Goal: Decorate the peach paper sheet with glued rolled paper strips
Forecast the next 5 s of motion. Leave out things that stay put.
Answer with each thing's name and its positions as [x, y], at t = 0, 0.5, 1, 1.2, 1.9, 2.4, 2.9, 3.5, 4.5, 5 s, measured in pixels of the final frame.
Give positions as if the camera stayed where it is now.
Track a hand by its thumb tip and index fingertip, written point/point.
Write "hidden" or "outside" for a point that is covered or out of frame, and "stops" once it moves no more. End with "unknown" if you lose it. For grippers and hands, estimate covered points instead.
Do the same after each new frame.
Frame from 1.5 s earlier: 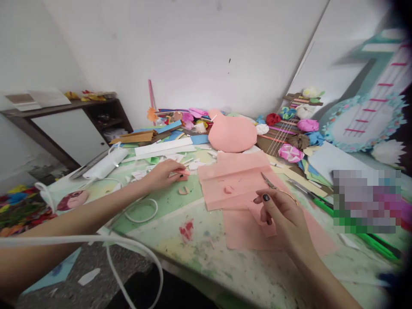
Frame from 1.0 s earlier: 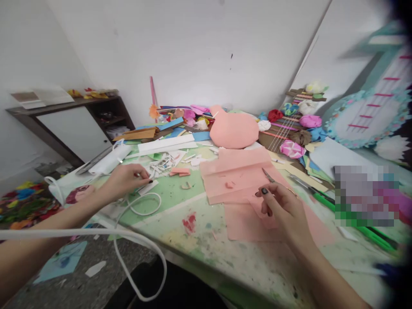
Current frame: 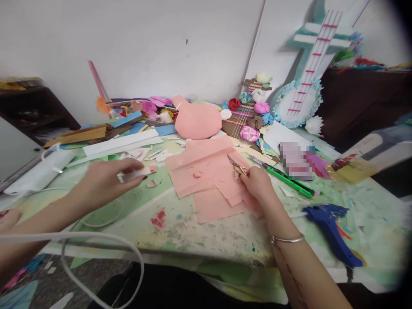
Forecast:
gold-handled scissors: [238, 170] [245, 163] [242, 159] [242, 160] [263, 160] [294, 219] [296, 243] [301, 233] [282, 241] [294, 242]
short white foam strip: [135, 174] [211, 181] [210, 179] [208, 175] [196, 162] [199, 165] [199, 165] [199, 165] [202, 157] [202, 141]
creased peach paper sheet: [203, 169] [203, 169] [203, 169] [203, 169] [203, 169] [203, 169] [203, 169] [214, 167] [203, 141] [209, 132]
left hand: [143, 177]/[141, 170] [213, 177]/[214, 172] [214, 186]/[217, 179] [210, 182]/[210, 177] [198, 164]/[203, 157] [220, 198]/[217, 205] [239, 207]/[243, 205] [189, 156]/[185, 145] [197, 113]/[196, 113] [204, 79]/[199, 83]
right hand: [242, 174]/[244, 181] [245, 168]/[247, 165] [238, 161]/[236, 171] [230, 172]/[236, 173] [250, 164]/[256, 163] [293, 214]/[277, 224] [295, 241]/[273, 248] [287, 228]/[278, 233] [273, 237]/[260, 241] [281, 237]/[270, 242]

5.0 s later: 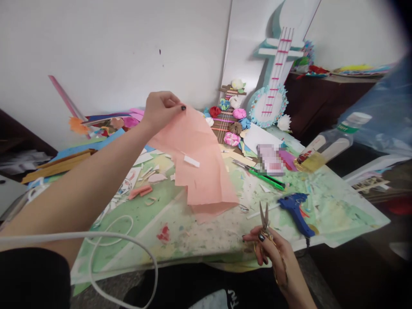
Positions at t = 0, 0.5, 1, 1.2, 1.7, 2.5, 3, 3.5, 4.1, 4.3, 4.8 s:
gold-handled scissors: [266, 233] [259, 234] [263, 236] [270, 233] [282, 236] [253, 235] [249, 240] [248, 237] [249, 235] [249, 231] [247, 228]
short white foam strip: [192, 161] [212, 192] stops
creased peach paper sheet: [196, 156] [203, 173] [203, 173] [203, 173] [203, 173] [205, 178] [203, 180] [202, 182] [202, 180] stops
flat peach paper sheet: [209, 215] [209, 215] [209, 215] [209, 215] [209, 215] [196, 215] [191, 217] stops
right hand: [259, 230]/[254, 234] [256, 229]/[246, 236] [259, 229]/[252, 240] [267, 226]/[257, 235] [278, 231]/[266, 236] [245, 228]/[251, 250] [242, 235]/[246, 255] [239, 234]/[249, 255] [241, 231]/[247, 251] [243, 225]/[248, 249] [242, 220]/[249, 248]

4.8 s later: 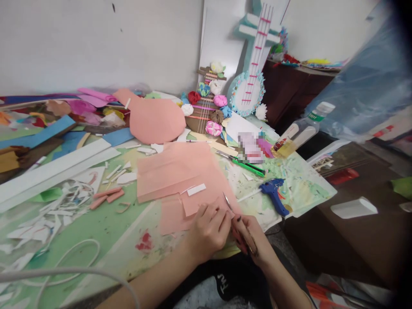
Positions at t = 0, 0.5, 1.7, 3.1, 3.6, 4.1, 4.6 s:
gold-handled scissors: [236, 220] [236, 218] [240, 202] [237, 198] [237, 199] [236, 198] [234, 196]
left hand: [231, 217]/[230, 214] [231, 219]/[229, 216] [231, 214]/[234, 212] [237, 214]/[237, 212] [236, 215]/[237, 215] [236, 218]/[237, 217] [236, 219]/[238, 220]
right hand: [231, 213]/[238, 238] [232, 212]/[239, 237] [247, 209]/[240, 196] [247, 208]/[237, 194] [244, 207]/[237, 193] [243, 207]/[236, 193] [245, 204]/[236, 190]

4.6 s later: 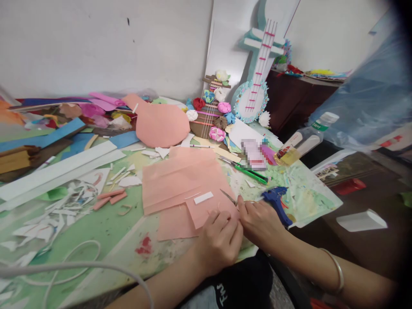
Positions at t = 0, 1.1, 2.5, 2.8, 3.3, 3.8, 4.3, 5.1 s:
gold-handled scissors: [236, 203] [235, 201] [229, 200] [226, 204] [217, 198] [217, 200] [217, 200] [216, 205]
left hand: [238, 228]/[239, 228] [242, 235]/[246, 231] [239, 226]/[241, 225] [223, 194]/[226, 194] [197, 165]/[199, 165] [197, 171]/[198, 170] [196, 171]/[198, 170] [197, 197]/[208, 194]
right hand: [246, 212]/[238, 198] [245, 207]/[236, 196] [240, 209]/[230, 196] [231, 206]/[228, 197] [224, 201]/[218, 195] [225, 203]/[217, 198] [224, 201]/[217, 200] [226, 205]/[216, 202]

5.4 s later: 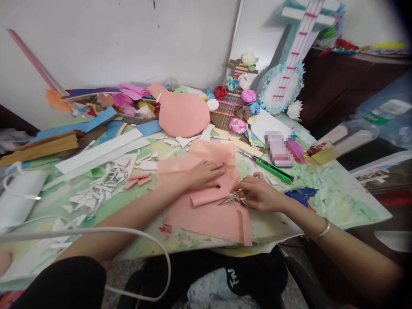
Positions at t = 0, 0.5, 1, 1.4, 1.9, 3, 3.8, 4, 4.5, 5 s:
gold-handled scissors: [235, 197] [235, 198] [233, 198] [232, 197] [229, 197] [224, 200] [220, 200] [219, 200] [216, 201] [214, 202]
left hand: [218, 185]/[226, 173] [215, 179]/[211, 177] [220, 175]/[221, 174] [220, 176]/[217, 178] stops
right hand: [247, 200]/[235, 194] [247, 200]/[235, 195] [243, 202]/[233, 196] [238, 200]/[233, 197] [238, 203]/[232, 196] [231, 204]/[231, 201] [228, 205]/[228, 204] [226, 206]/[225, 203] [223, 207]/[222, 204] [220, 207]/[219, 205]

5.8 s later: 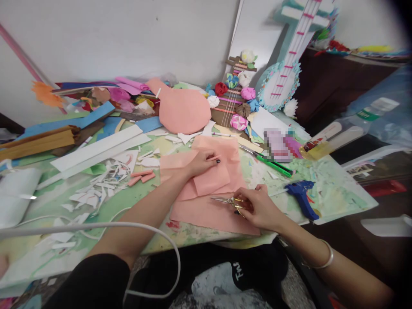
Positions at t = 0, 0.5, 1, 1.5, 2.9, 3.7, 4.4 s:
gold-handled scissors: [232, 202] [226, 199] [214, 200] [220, 204] [275, 185] [275, 185] hidden
short white foam strip: hidden hidden hidden hidden [212, 180] [219, 162] [233, 154]
creased peach paper sheet: [209, 176] [208, 174] [206, 174] [208, 174] [213, 166] [204, 173] [207, 163]
blue hot glue gun: [301, 194] [301, 194] [301, 194] [301, 194] hidden [333, 193] [333, 193]
left hand: [221, 161]/[212, 163] [219, 157]/[213, 159] [221, 158]/[213, 160] [220, 157]/[213, 159] [204, 150]/[201, 144] [214, 202]/[221, 204] [217, 180]/[222, 182]
right hand: [241, 208]/[238, 203] [233, 205]/[233, 200] [218, 206]/[218, 201] [225, 210]/[221, 205] unknown

